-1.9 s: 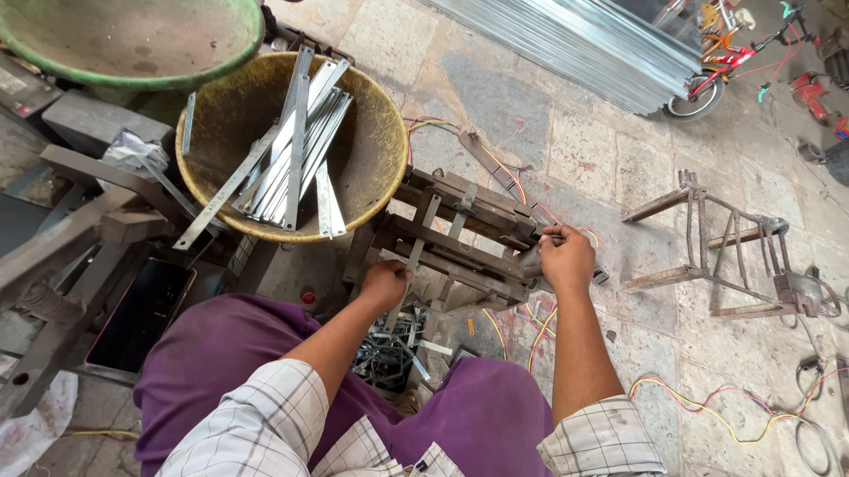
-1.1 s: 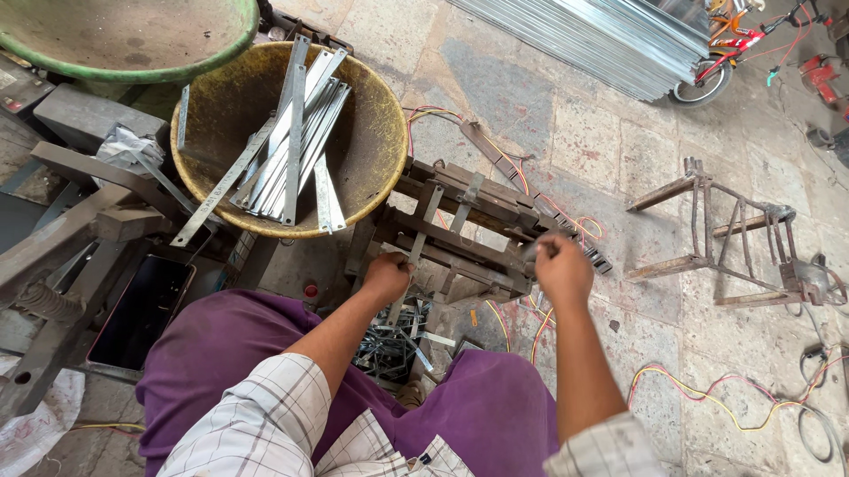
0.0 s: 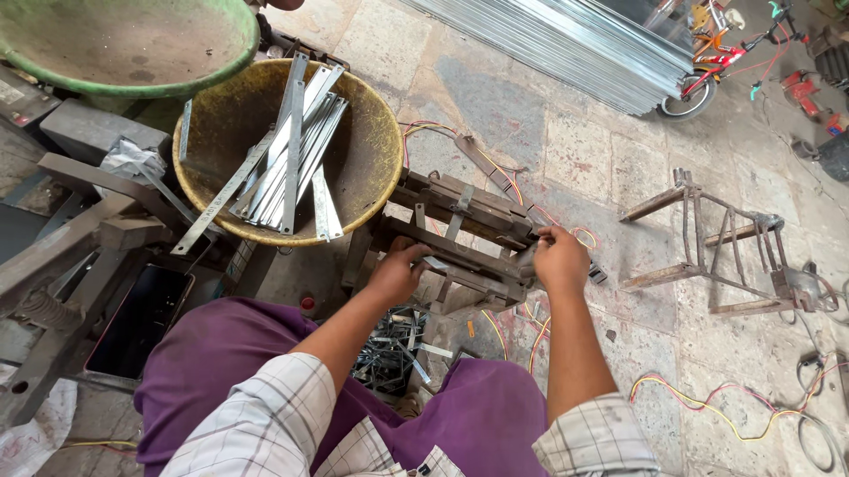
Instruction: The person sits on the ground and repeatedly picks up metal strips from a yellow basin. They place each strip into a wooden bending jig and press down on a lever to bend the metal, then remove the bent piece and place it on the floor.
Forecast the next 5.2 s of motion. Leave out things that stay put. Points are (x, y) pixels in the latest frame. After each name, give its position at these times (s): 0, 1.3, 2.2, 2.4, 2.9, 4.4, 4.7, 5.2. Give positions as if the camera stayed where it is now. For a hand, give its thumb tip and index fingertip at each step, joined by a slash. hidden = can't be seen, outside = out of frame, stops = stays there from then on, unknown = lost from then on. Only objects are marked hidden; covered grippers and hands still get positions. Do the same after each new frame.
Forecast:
bending jig lever: (543, 240) (556, 235) (554, 237) (554, 233) (555, 235) (550, 236) (549, 236) (526, 297)
flat metal strip: (424, 252) (418, 255) (456, 248) (439, 250) (407, 283) (423, 245) (422, 244) (419, 257)
left hand: (425, 265)/(428, 253) (399, 287)/(401, 286) (453, 287)/(452, 284) (428, 289)/(425, 292) (394, 317)/(391, 315) (413, 266)/(414, 264) (411, 266)/(413, 264) (406, 260)/(410, 261)
right hand: (542, 240)/(542, 233) (555, 234)/(555, 226) (554, 234)/(555, 229) (553, 232)/(553, 227) (554, 235)/(554, 231) (549, 236)/(550, 231) (548, 235)/(548, 229) (509, 326)/(512, 306)

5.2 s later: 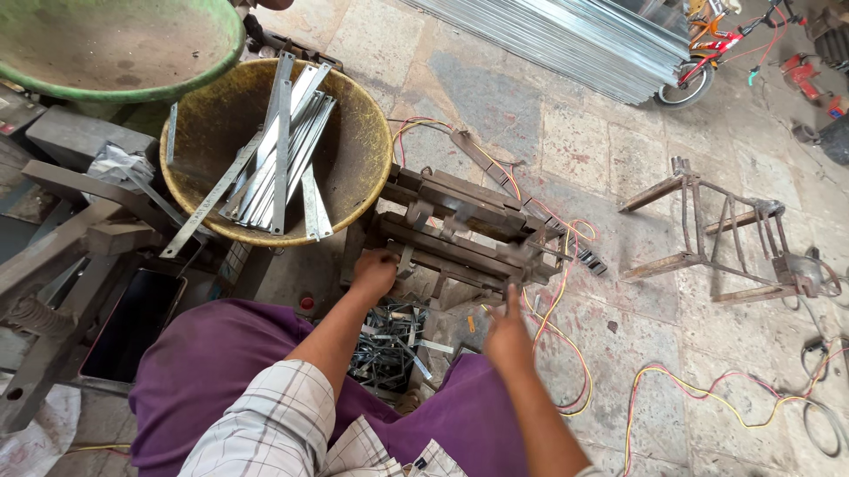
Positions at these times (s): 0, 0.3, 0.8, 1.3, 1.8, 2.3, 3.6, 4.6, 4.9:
bending jig lever: (513, 291) (516, 295) (533, 229) (533, 231) (529, 229) (531, 228) (529, 233) (528, 241) (535, 228)
flat metal strip: (407, 254) (410, 258) (427, 261) (376, 362) hidden hidden hidden hidden hidden
flat metal strip: (281, 158) (281, 158) (281, 158) (281, 158) (266, 142) (394, 241) (400, 260) (408, 244) (409, 255)
left hand: (394, 257)/(399, 259) (393, 279)/(402, 254) (401, 289)/(407, 283) (403, 297)/(410, 282) (276, 181)/(268, 172) (387, 248)/(384, 219) (398, 276)/(398, 260) (401, 259)/(408, 243) (396, 272)/(404, 264)
right hand: (496, 320)/(500, 301) (509, 320)/(501, 303) (525, 235)/(528, 226) (524, 235)/(528, 225) (522, 230)/(525, 222) (524, 229)/(528, 222) (524, 235)/(525, 229) (521, 242)/(527, 235) (529, 231)/(533, 223)

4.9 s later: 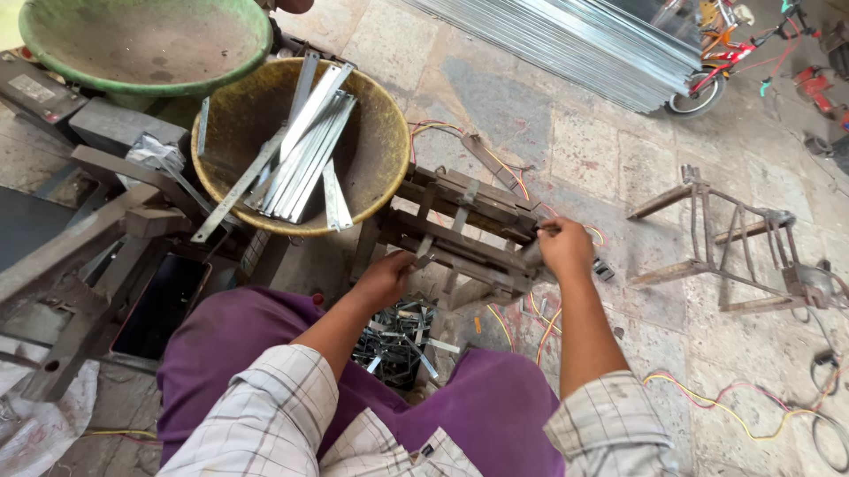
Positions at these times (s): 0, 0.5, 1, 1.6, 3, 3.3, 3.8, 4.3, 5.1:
bending jig lever: (547, 231) (550, 230) (550, 227) (547, 230) (529, 247) (528, 250) (527, 246) stops
flat metal strip: (423, 252) (447, 257) (415, 265) (417, 246) (431, 233) (435, 284) hidden hidden hidden
long perforated metal strip: (240, 187) (240, 187) (240, 187) (240, 187) (240, 187) (240, 187) (240, 187) (263, 125) (242, 185)
bunch of metal strips: (308, 154) (308, 154) (308, 154) (308, 154) (308, 154) (308, 154) (308, 154) (308, 154) (324, 138)
left hand: (410, 268)/(417, 261) (420, 272)/(420, 276) (389, 291)/(393, 299) (411, 263)/(412, 266) (417, 263)/(419, 256) (406, 303)/(411, 296) (367, 179)/(372, 169) (254, 148)/(248, 142) (350, 167)/(286, 122)
right hand: (540, 233)/(544, 226) (543, 230)/(546, 225) (543, 229)/(545, 224) (540, 230)/(541, 226) (526, 261)/(524, 245) (527, 263)/(524, 249) (525, 260)/(521, 250) (524, 255)/(523, 241) (525, 250)/(525, 239)

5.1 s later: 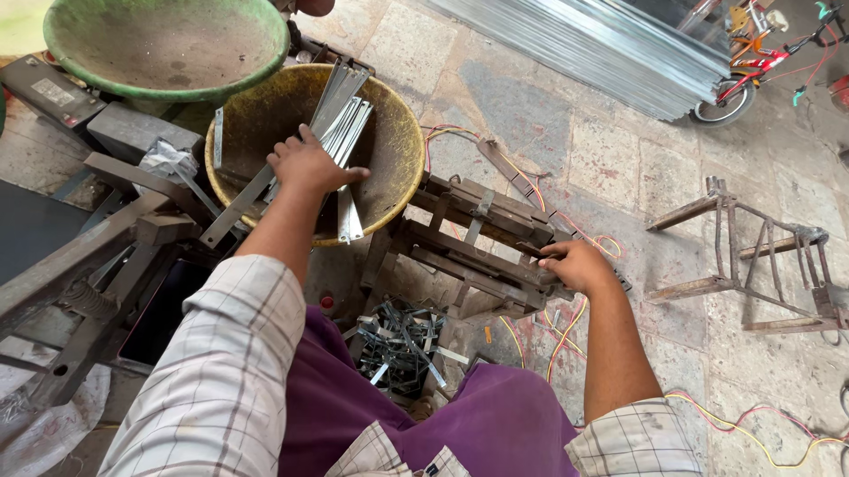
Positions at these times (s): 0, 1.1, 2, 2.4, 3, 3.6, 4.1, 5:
bunch of metal strips: (336, 148) (338, 172) (341, 169) (339, 163) (338, 165) (332, 174) stops
flat metal strip: hidden hidden hidden hidden (346, 166) (426, 138) (401, 312) (429, 261)
left hand: (362, 175)/(298, 128) (355, 184)/(324, 172) (332, 173)/(332, 167) (347, 171)/(340, 156) (353, 174)/(337, 156) (398, 153)/(400, 152) (396, 319)/(396, 309) (425, 267)/(421, 263)

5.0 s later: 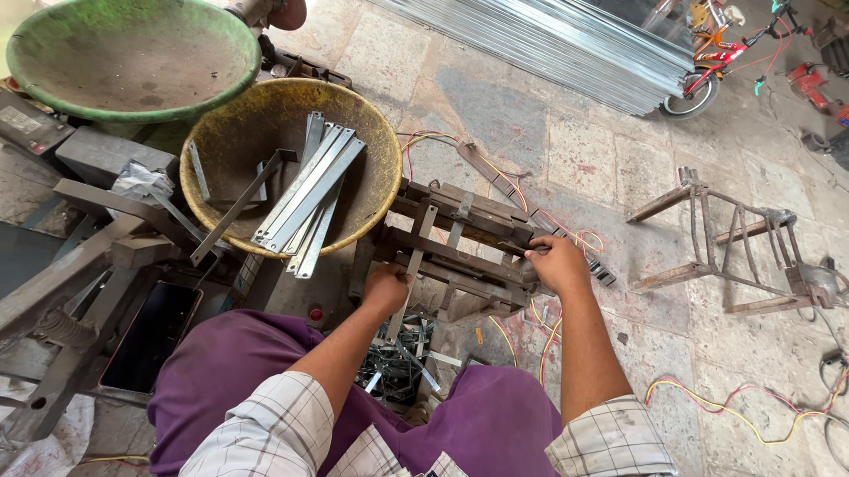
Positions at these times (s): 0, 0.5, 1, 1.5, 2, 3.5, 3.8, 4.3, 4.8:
bending jig lever: (536, 249) (535, 252) (526, 297) (525, 285) (546, 242) (544, 243) (540, 243) (521, 288) (526, 301)
right hand: (527, 255)/(532, 245) (525, 258)/(530, 248) (520, 318)/(517, 308) (533, 287)/(528, 280) (541, 247)/(545, 242) (537, 245)/(541, 243) (534, 246)/(539, 243) (522, 292)/(522, 287) (518, 326)/(510, 311)

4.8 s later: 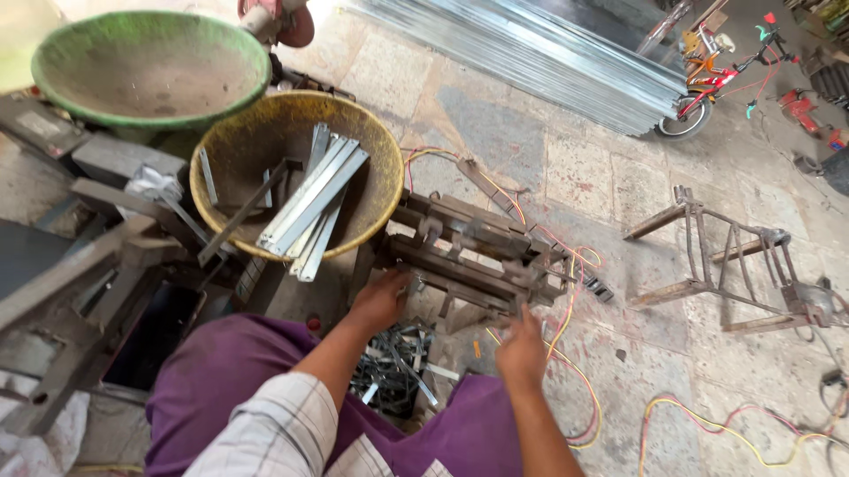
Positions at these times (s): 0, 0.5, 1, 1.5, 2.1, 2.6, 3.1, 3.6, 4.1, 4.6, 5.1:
bending jig lever: (519, 309) (532, 257) (532, 254) (534, 250) (539, 254) (538, 252) (534, 252) (514, 305) (519, 306) (545, 253) (544, 252)
flat metal strip: (418, 273) (429, 291) hidden hidden hidden hidden hidden hidden hidden hidden hidden
flat metal strip: hidden hidden hidden (330, 187) (397, 329) (411, 283) (413, 282) (409, 294) (413, 290) (424, 278) (408, 285)
left hand: (405, 293)/(413, 273) (412, 315)/(409, 311) (404, 273)/(412, 270) (326, 189)/(329, 191) (394, 339)/(393, 332) (406, 287)/(401, 284) (407, 288)/(404, 284) (406, 282)/(402, 280) (409, 291)/(423, 272) (420, 296)/(418, 288) (396, 311)/(396, 306)
right hand: (511, 333)/(503, 318) (524, 264)/(530, 253) (522, 259)/(528, 249) (526, 254)/(532, 246) (531, 255)/(537, 249) (530, 255)/(535, 250) (526, 256)/(531, 250) (506, 313)/(508, 306) (514, 323)/(510, 313) (539, 260)/(543, 251) (538, 255)/(542, 247)

